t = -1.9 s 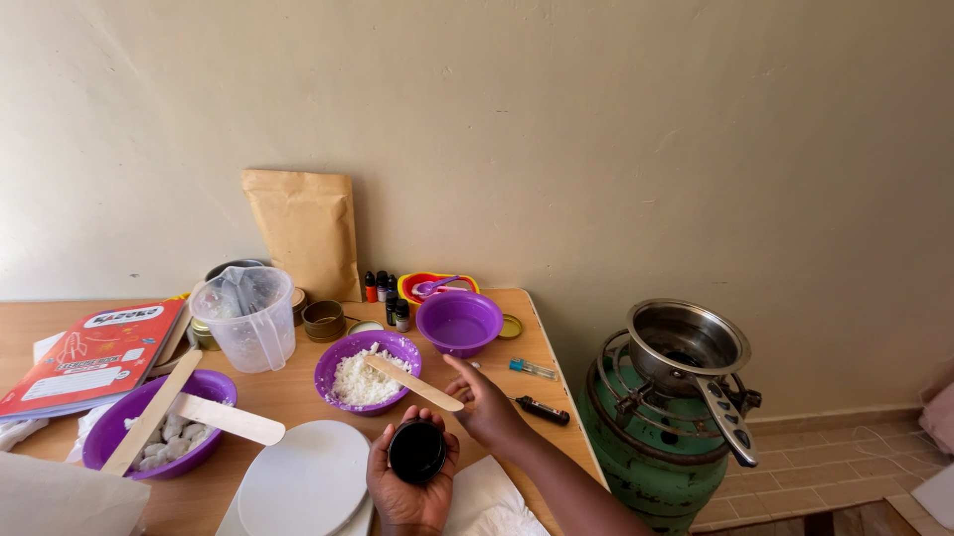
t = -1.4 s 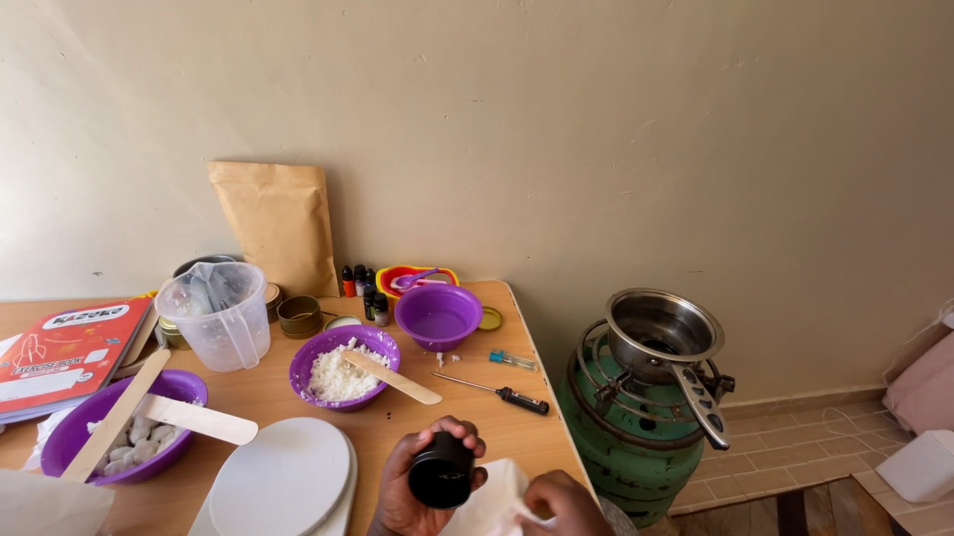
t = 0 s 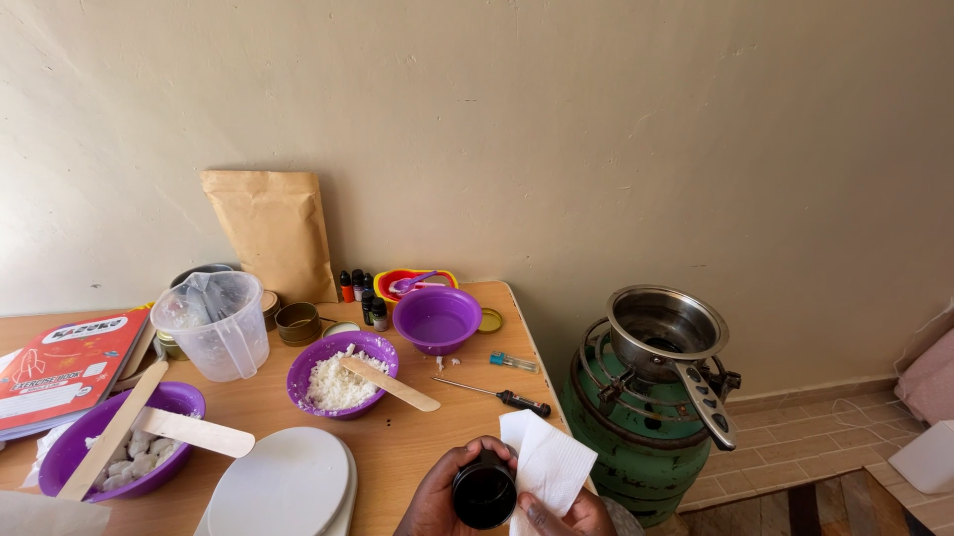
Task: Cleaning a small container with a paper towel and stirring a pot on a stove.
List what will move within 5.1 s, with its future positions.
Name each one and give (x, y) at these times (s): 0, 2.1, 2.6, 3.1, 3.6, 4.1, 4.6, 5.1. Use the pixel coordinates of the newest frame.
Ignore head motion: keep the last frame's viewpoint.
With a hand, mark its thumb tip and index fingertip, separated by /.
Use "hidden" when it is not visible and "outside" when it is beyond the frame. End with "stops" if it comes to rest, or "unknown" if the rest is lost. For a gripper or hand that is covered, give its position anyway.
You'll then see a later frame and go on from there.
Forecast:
small black jar: (483, 493) hidden hidden hidden (453, 444) (437, 447) (447, 446) (456, 446)
white paper towel: (547, 466) (473, 459) (459, 451) (469, 435) (472, 435) (471, 430) (469, 450) (471, 446)
flat wooden stick: (389, 383) (389, 383) (389, 383) (389, 383) (389, 383) (348, 413) stops
right hand: (524, 501)/(516, 461) (476, 520)/(464, 463) (474, 506)/(453, 459) (480, 484)/(464, 430) (486, 487)/(465, 426) (491, 486)/(455, 428) (492, 476)/(469, 446) (479, 487)/(455, 452)

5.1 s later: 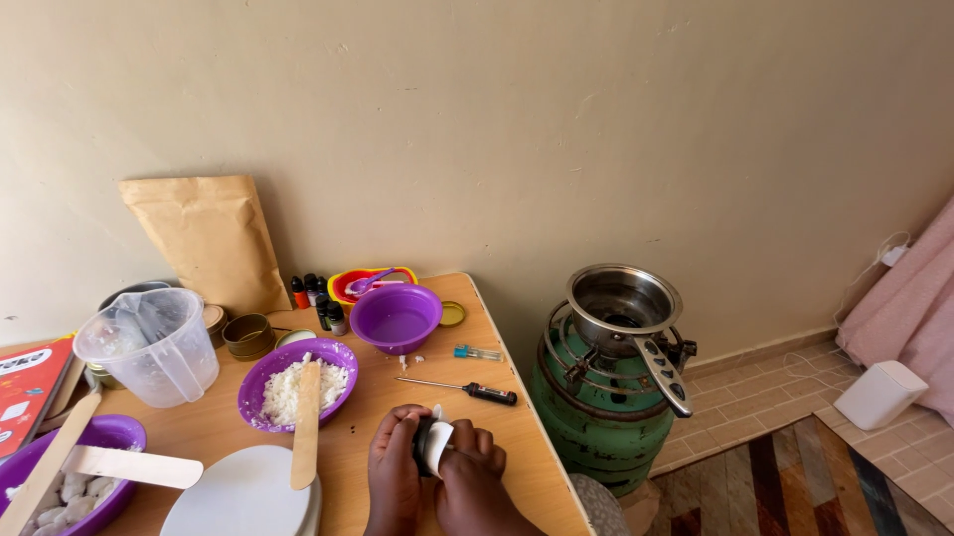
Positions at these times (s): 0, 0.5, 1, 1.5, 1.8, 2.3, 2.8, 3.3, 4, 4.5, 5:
white paper towel: (438, 444) (449, 447) (436, 452) (432, 463) (435, 472) (430, 465) (435, 453) (443, 445) (429, 479) (427, 470) (417, 465)
right hand: (449, 483)/(423, 451) (423, 478)/(420, 435) (452, 499)/(438, 462) (437, 508)/(421, 491) (451, 527)/(414, 479) (450, 520)/(415, 474) (449, 507)/(440, 483) (435, 498)/(435, 482) (425, 502)/(412, 458) (436, 506)/(415, 478) (420, 505)/(422, 486)

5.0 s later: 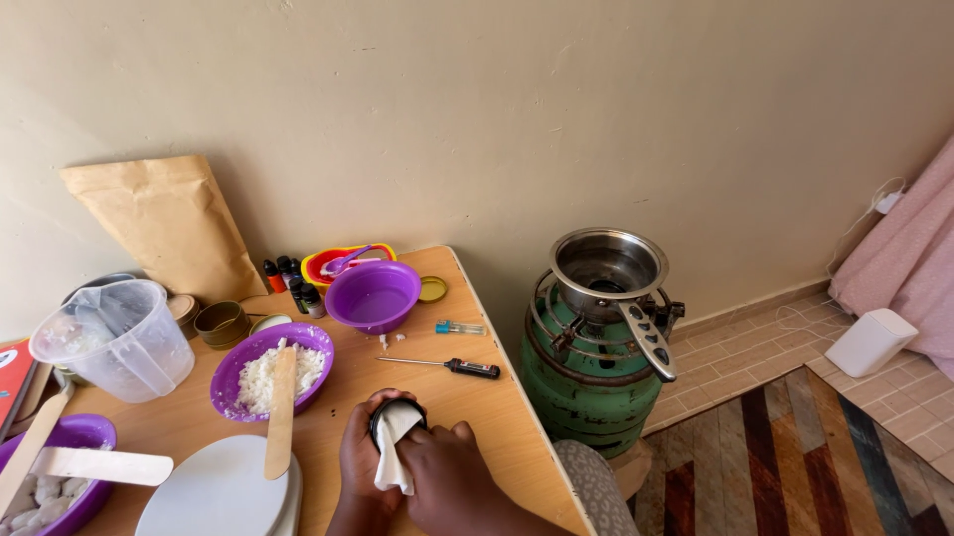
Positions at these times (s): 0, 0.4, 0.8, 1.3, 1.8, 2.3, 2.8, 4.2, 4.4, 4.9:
small black jar: (395, 424) (395, 423) (404, 428) (391, 433) (386, 419) (385, 404) (379, 419) (391, 426) (384, 425) (377, 421)
white paper towel: (394, 447) (392, 447) (397, 458) (417, 436) (424, 421) (444, 395) (429, 424) (420, 435) (440, 415) (472, 383)
left hand: (378, 401)/(393, 400) (377, 403)/(394, 402) (386, 411)/(403, 409) (379, 410)/(392, 409) (361, 414)/(386, 387) (358, 388)/(391, 378) (352, 392)/(393, 383) (373, 403)/(407, 403) (365, 398)/(397, 394) (350, 395)/(388, 390)
right hand: (398, 486)/(400, 467) (408, 485)/(406, 461) (410, 486)/(412, 480) (398, 467)/(391, 460) (422, 440)/(400, 440) (449, 414)/(427, 413) (427, 447)/(419, 436) (392, 461)/(401, 480) (422, 436)/(413, 438) (496, 388)/(454, 383)

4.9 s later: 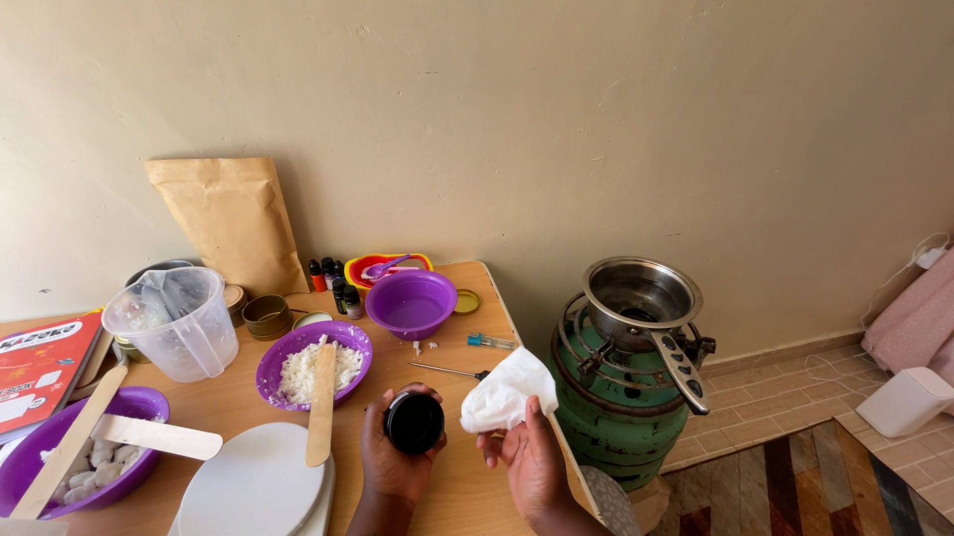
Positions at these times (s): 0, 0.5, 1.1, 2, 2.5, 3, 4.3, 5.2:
small black jar: (413, 421) (412, 421) (428, 421) (432, 429) (440, 416) (439, 428) stops
white paper towel: (508, 393) (496, 395) (448, 435) (445, 434) (456, 430) (447, 439) (473, 432) (468, 433)
left hand: (389, 394)/(425, 392) (389, 393)/(424, 391) (415, 396)/(442, 401) (408, 406)/(437, 412) (413, 388)/(453, 391) (423, 399)/(443, 406) (424, 396)/(447, 395) (418, 399)/(443, 407)
right hand: (533, 400)/(490, 392) (496, 411)/(491, 391) (456, 460)/(426, 425) (438, 463)/(442, 464) (457, 457)/(441, 452) (441, 465)/(437, 467) (450, 447)/(447, 415) (440, 448)/(438, 418)

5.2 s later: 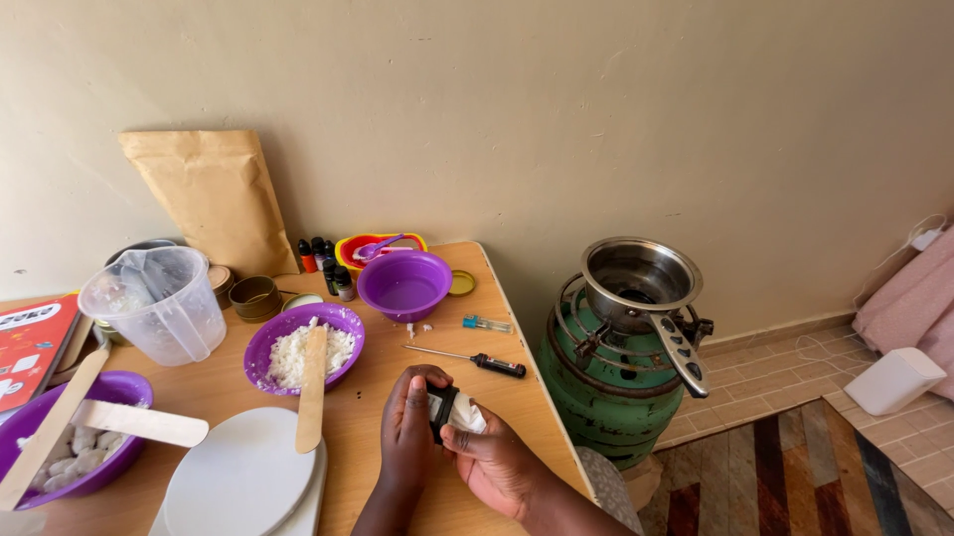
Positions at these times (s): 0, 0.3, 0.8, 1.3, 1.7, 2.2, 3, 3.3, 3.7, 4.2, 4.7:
small black jar: (441, 412) (422, 416) (432, 409) (425, 421) (442, 413) (433, 415) (446, 408) (414, 400) (419, 417) (410, 413) (410, 421)
white paper towel: (467, 415) (441, 426) (454, 418) (439, 428) (462, 421) (441, 423) (473, 415) (467, 408) (498, 387) (486, 379) (492, 401)
left hand: (416, 381)/(441, 390) (405, 366)/(439, 389) (404, 381)/(437, 388) (414, 374)/(442, 397) (424, 387)/(445, 395) (417, 373)/(422, 409) (418, 380)/(453, 383) (384, 373)/(423, 373) (408, 378)/(450, 389) (396, 374)/(436, 378) (399, 379)/(438, 392)
right hand: (438, 431)/(436, 401) (453, 452)/(442, 442) (430, 437)/(423, 415) (446, 455)/(438, 443) (440, 433)/(432, 407) (453, 456)/(430, 433) (460, 413)/(457, 392) (477, 414)/(461, 385) (496, 385)/(504, 359) (513, 371)/(512, 358) (559, 350)/(488, 362)

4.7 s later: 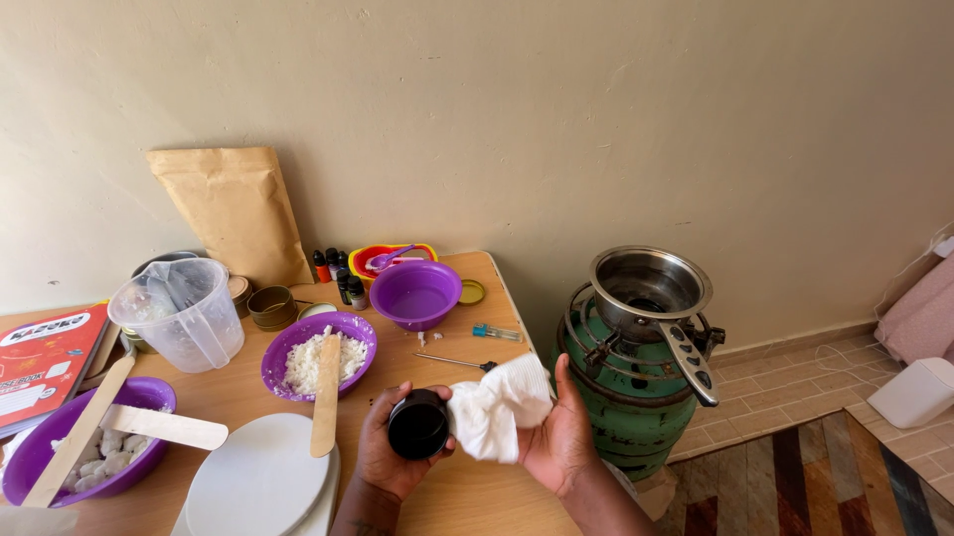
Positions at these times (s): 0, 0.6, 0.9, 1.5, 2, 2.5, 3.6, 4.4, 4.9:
small black jar: (417, 426) (420, 416) (429, 411) (440, 418) (450, 427) (398, 402) (487, 411) (623, 266) (641, 279)
white paper towel: (498, 406) (484, 425) (497, 382) (458, 400) (463, 462) (476, 414) (439, 414) stops
left hand: (408, 385)/(445, 398) (410, 380)/(445, 387) (411, 381)/(440, 385) (433, 390)/(451, 397) (444, 405)/(459, 404) (369, 383)/(397, 370) (451, 392)/(475, 384) (525, 379)/(551, 382) (525, 379)/(558, 393)
right hand: (563, 356)/(494, 368) (507, 405)/(498, 393) (491, 405)/(501, 397) (469, 446)/(439, 432) (448, 446)/(437, 439) (487, 414)/(481, 394) (525, 420)/(511, 402) (652, 274)/(643, 274) (653, 270)/(652, 271)

